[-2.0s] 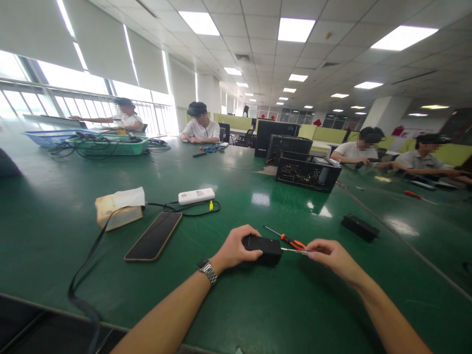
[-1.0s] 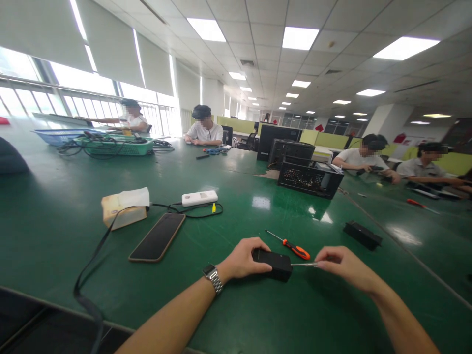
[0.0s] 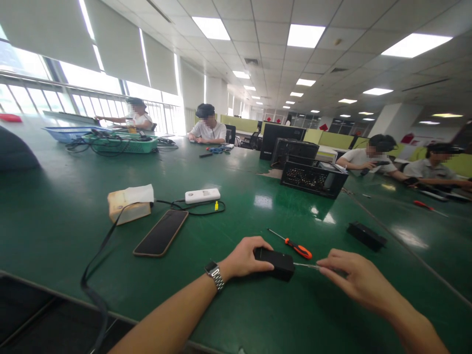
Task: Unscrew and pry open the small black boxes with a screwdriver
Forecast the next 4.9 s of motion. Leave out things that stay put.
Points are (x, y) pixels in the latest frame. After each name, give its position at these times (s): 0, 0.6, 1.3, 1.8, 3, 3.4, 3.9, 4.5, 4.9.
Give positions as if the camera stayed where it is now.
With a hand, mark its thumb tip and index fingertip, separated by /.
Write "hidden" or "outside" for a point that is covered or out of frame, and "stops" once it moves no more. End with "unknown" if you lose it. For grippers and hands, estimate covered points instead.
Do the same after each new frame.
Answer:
flat black box lid: (276, 259) (276, 260) (277, 260) (279, 254) (313, 218) (313, 218) (315, 235) (319, 260) (276, 253)
clear-handled screwdriver: (319, 267) (312, 264) (299, 269) (294, 268) (289, 269) (280, 293) stops
right hand: (321, 269)/(315, 269) (319, 268)/(314, 272) (304, 266)/(300, 267) (302, 263)/(297, 254) (298, 257)/(288, 252) (284, 265)/(282, 254) (327, 287)/(333, 274) (317, 259)/(307, 251) (278, 251)/(268, 249)

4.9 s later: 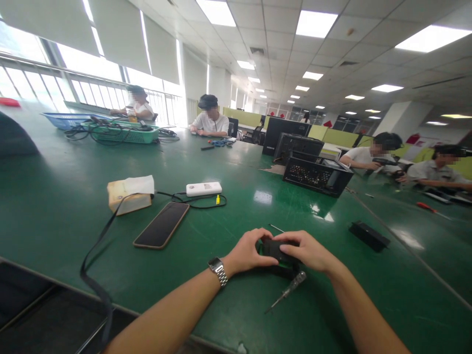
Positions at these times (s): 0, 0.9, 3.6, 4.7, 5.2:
small black box: (279, 262) (274, 261) (392, 274) (392, 272) (394, 260)
left hand: (278, 265)/(274, 241) (259, 225)/(261, 234) (264, 239)/(264, 241) (265, 241)/(265, 244) (265, 241)/(266, 240)
right hand: (281, 248)/(271, 245) (272, 266)/(267, 241) (385, 255)/(390, 254) (381, 260)/(387, 259) (385, 233)/(397, 235)

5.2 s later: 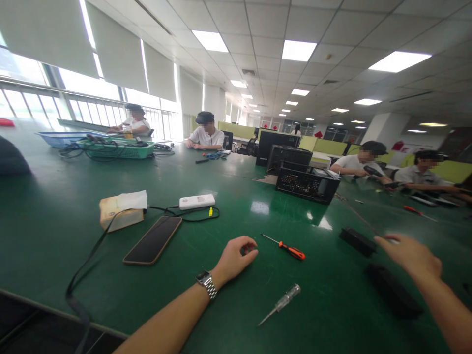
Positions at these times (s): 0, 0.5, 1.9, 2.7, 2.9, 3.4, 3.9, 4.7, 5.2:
small black box: (358, 242) hidden (261, 256) (262, 257) stops
orange and black screwdriver: (288, 249) (288, 249) (316, 234) (300, 234) (298, 235) (284, 224) (281, 222) (276, 231) (277, 232)
left hand: (256, 252)/(257, 250) (255, 251)/(256, 245) (258, 262)/(259, 248) (260, 261)/(260, 249) (261, 262)/(260, 250) (261, 263)/(259, 250) (259, 263)/(261, 247) (262, 265)/(265, 250) (262, 266)/(265, 249)

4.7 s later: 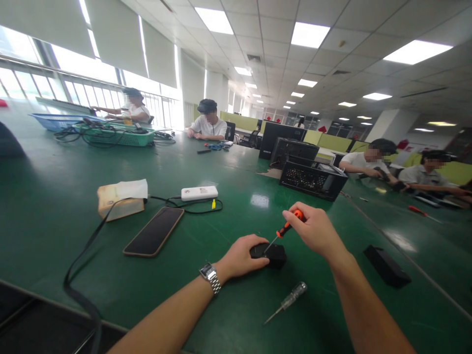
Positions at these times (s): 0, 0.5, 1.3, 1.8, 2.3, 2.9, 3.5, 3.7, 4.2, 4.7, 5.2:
small black box: (269, 256) (268, 255) (269, 254) (269, 256) (269, 255) (270, 255) (269, 257) (268, 256) (273, 263) (277, 279) (277, 279)
flat black box lid: (269, 251) (268, 250) (269, 249) (268, 251) (268, 250) (269, 250) (268, 252) (267, 250) (272, 257) (276, 272) (276, 273)
clear-handled screwdriver: (288, 302) (288, 302) (288, 302) (288, 302) (288, 302) (288, 302) (288, 302) (284, 305) (320, 277) (322, 285) (315, 292)
orange and black screwdriver: (285, 228) (288, 229) (288, 233) (287, 232) (292, 236) (293, 233) (297, 254) (290, 259) stops
left hand: (268, 261)/(270, 245) (268, 262)/(270, 244) (267, 261)/(270, 245) (266, 260)/(269, 246) (267, 261)/(269, 245) (267, 261)/(270, 245) (267, 259)/(267, 247) (266, 258)/(266, 246) (268, 266)/(271, 252) (271, 282)/(276, 265) (271, 286)/(276, 269)
right hand: (285, 213)/(290, 222) (287, 215)/(293, 224) (287, 216)/(291, 231) (295, 229)/(280, 217) (288, 221)/(313, 236) (294, 220)/(303, 229) (302, 268)/(301, 262) (297, 311)/(288, 299) (327, 280)/(319, 283) (329, 290)/(317, 287) (313, 284)/(318, 302)

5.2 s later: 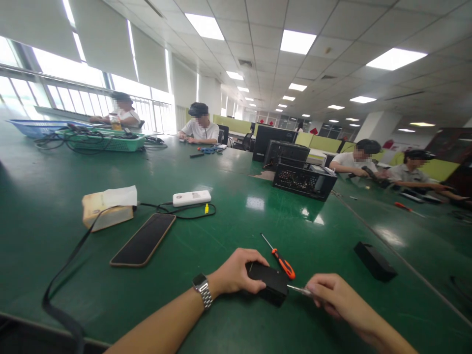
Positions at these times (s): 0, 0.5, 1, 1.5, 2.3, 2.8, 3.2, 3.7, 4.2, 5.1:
small black box: (269, 282) (270, 284) (270, 283) (268, 283) (267, 285) (267, 285) (267, 285) (270, 283) (317, 243) (331, 221)
flat black box lid: (269, 276) (270, 277) (271, 277) (252, 254) (167, 216) (177, 211) (275, 275) (270, 277) (317, 237) hidden
clear-handled screwdriver: (308, 293) (302, 297) (296, 295) (287, 293) (258, 337) (291, 303) (310, 285) (319, 294) stops
left hand: (264, 291)/(269, 273) (264, 291)/(270, 272) (265, 292)/(270, 274) (265, 292)/(269, 260) (248, 249)/(247, 236) (176, 214)/(174, 208) (271, 287)/(279, 265) (270, 296)/(275, 261) (254, 251)/(254, 237) (251, 254)/(253, 248)
right hand: (306, 286)/(311, 303) (305, 289)/(314, 311) (297, 279)/(303, 303) (294, 281)/(288, 281) outside unknown

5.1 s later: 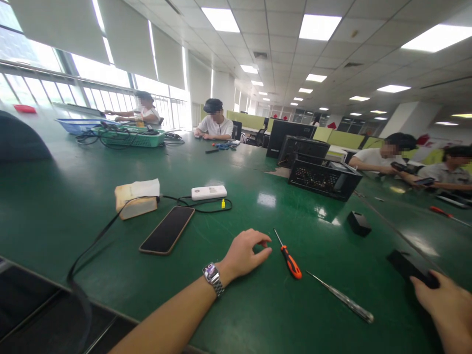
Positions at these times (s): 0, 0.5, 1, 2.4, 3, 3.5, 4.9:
small black box: (413, 269) (280, 270) (283, 275) (284, 275) (283, 273) (284, 274) (270, 252)
flat black box lid: hidden (279, 264) (282, 269) (283, 269) (283, 267) (284, 268) (269, 245)
clear-handled screwdriver: (343, 298) (343, 298) (325, 258) (338, 270) stops
orange and black screwdriver: (288, 259) (288, 259) (288, 259) (314, 244) (311, 250) (311, 251) (304, 281)
left hand: (269, 251)/(271, 245) (274, 282)/(279, 257) (278, 286)/(283, 261) (281, 285)/(283, 263) (280, 284)/(282, 262) (281, 283)/(283, 263) (266, 253)/(267, 242)
right hand: (413, 268)/(425, 267) (301, 283)/(298, 260) (323, 256)/(320, 256) (316, 236)/(309, 231) (318, 232)/(324, 243) (317, 234)/(323, 245) (339, 271)/(340, 265)

